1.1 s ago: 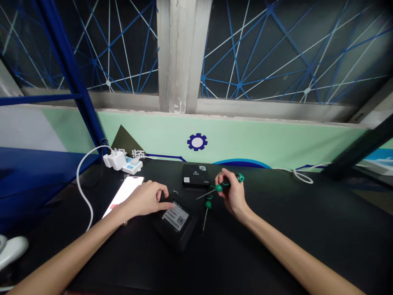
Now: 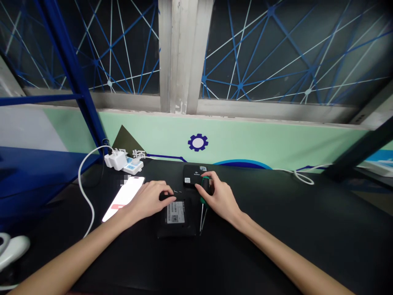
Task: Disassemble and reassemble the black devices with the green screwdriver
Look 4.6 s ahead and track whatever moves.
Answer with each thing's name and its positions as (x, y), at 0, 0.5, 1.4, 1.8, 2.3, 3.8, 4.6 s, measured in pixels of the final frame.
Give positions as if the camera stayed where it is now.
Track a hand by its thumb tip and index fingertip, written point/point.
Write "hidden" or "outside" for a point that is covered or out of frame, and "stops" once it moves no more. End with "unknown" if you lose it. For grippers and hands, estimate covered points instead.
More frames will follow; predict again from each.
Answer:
green and black screwdriver: (203, 202) (201, 215) stops
green and black screwdriver: (207, 209) (207, 209) (211, 207) (211, 194) (214, 179) (197, 172) (192, 171)
left hand: (175, 197)/(173, 197) (176, 195)/(173, 196) (175, 197)/(173, 195) (176, 197)/(174, 194) (176, 197)/(174, 194) (175, 199)/(176, 194) (178, 199)/(180, 192)
right hand: (197, 185)/(202, 178) (197, 189)/(199, 192) (208, 193)/(207, 187) (207, 176)/(208, 170) (223, 165)/(219, 164) (205, 145)/(201, 157) (192, 155)/(192, 161)

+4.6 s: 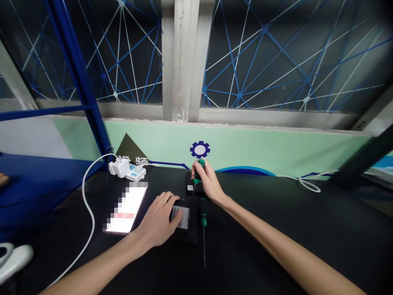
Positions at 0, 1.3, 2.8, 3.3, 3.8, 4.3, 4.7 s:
green and black screwdriver: (204, 225) (204, 225) (204, 225) (207, 225) (211, 228) stops
green and black screwdriver: (196, 180) (195, 183) (221, 220) (222, 230) stops
black device case shell: (183, 238) (182, 244) (183, 238) (182, 238) (186, 241) (182, 225) (182, 225)
left hand: (182, 208)/(184, 201) (179, 211)/(182, 203) (177, 205)/(174, 201) (178, 205)/(172, 202) (172, 201)/(172, 204) (166, 202)/(171, 203) (166, 201)/(171, 202)
right hand: (196, 163)/(195, 169) (193, 166)/(193, 173) (208, 195)/(210, 199) (202, 199)/(206, 201) (204, 199)/(206, 198) (197, 251)/(185, 209) (200, 246)/(197, 215)

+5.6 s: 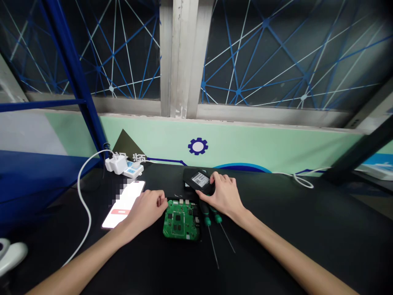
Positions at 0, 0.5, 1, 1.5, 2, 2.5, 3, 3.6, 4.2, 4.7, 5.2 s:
green circuit board: (182, 220) (182, 220) (181, 218) (181, 215) (186, 210) (198, 192) (203, 189) (187, 206) (180, 215) (180, 218) (180, 219)
right hand: (199, 190)/(212, 185) (198, 200)/(198, 200) (194, 212)/(193, 212) (194, 209)/(193, 210) (193, 206)/(194, 206) (200, 192)/(201, 195) (202, 189)/(203, 193) (193, 204)/(195, 206) (192, 211)/(192, 210) (196, 203)/(194, 206) (199, 189)/(207, 176)

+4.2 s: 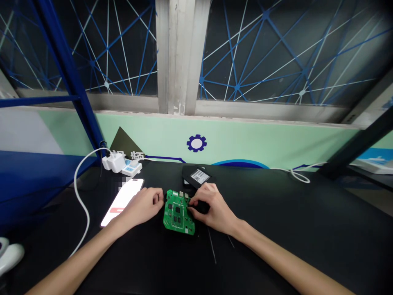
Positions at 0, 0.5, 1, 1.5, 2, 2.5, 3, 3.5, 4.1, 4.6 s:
green and black screwdriver: (209, 232) (209, 232) (209, 232) (209, 232) (209, 232) (209, 232) (209, 232) (209, 232) (209, 232) (211, 222)
black device cover with white label: (200, 178) (200, 178) (199, 178) (199, 178) (191, 194) (182, 211) stops
black device case shell: (179, 220) (179, 220) (179, 220) (179, 220) (179, 220) (179, 220) (179, 220) (180, 229) stops
left hand: (160, 201)/(159, 206) (162, 201)/(160, 207) (162, 201)/(157, 210) (162, 201)/(157, 210) (161, 195)/(159, 203) (169, 194)/(169, 195) (169, 199)/(169, 195) (171, 231)/(171, 193) (172, 234)/(170, 192) (174, 227)/(172, 193)
right hand: (191, 208)/(191, 207) (195, 200)/(193, 203) (198, 186)/(206, 173) (196, 187)/(204, 174) (193, 211)/(196, 189) (189, 237)/(189, 208) (187, 240)/(187, 209) (191, 237)/(187, 209) (188, 242)/(184, 207) (203, 215)/(197, 190)

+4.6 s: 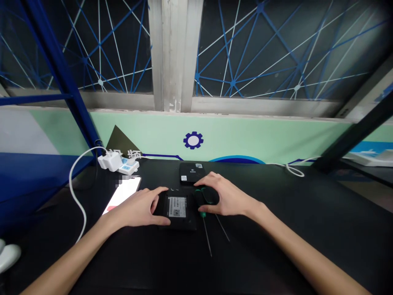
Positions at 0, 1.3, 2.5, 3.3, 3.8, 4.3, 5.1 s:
green and black screwdriver: (204, 216) (202, 180) (194, 184) (195, 184) (200, 181) (198, 187) (198, 185)
left hand: (170, 223)/(169, 190) (170, 226)/(169, 192) (170, 226)/(166, 192) (170, 223)/(167, 192) (171, 216)/(167, 187) (170, 208)/(174, 198) (170, 203)/(173, 201)
right hand: (199, 210)/(194, 186) (204, 177)/(214, 173) (196, 183)/(202, 180) (197, 180)/(203, 179) (202, 175)/(208, 175) (198, 179)/(204, 181) (200, 177)/(205, 180)

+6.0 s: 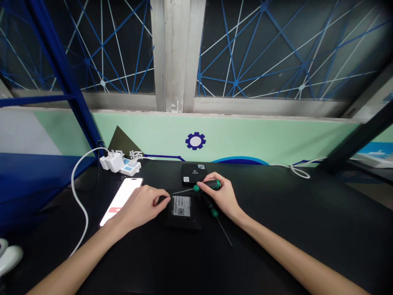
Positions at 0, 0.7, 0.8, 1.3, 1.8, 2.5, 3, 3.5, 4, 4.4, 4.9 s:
green and black screwdriver: (197, 188) (202, 189) (202, 190) (204, 189) (213, 182) (216, 182) (208, 188) (203, 189) (210, 192) (208, 196) (208, 195)
left hand: (169, 197)/(169, 201) (172, 206)/(176, 207) (171, 206)/(177, 207) (170, 205)/(177, 205) (171, 207)/(177, 204) (169, 200)/(172, 192) (169, 201)/(170, 189) (170, 202)/(171, 189) (173, 208)/(171, 189) stops
right hand: (199, 182)/(205, 183) (202, 181)/(210, 184) (202, 181)/(210, 184) (204, 180)/(211, 183) (213, 173)/(221, 176) (216, 172)/(223, 175) (208, 177)/(216, 180) (203, 180)/(211, 183) (206, 179)/(215, 183) (204, 182)/(212, 186) (204, 182)/(212, 186)

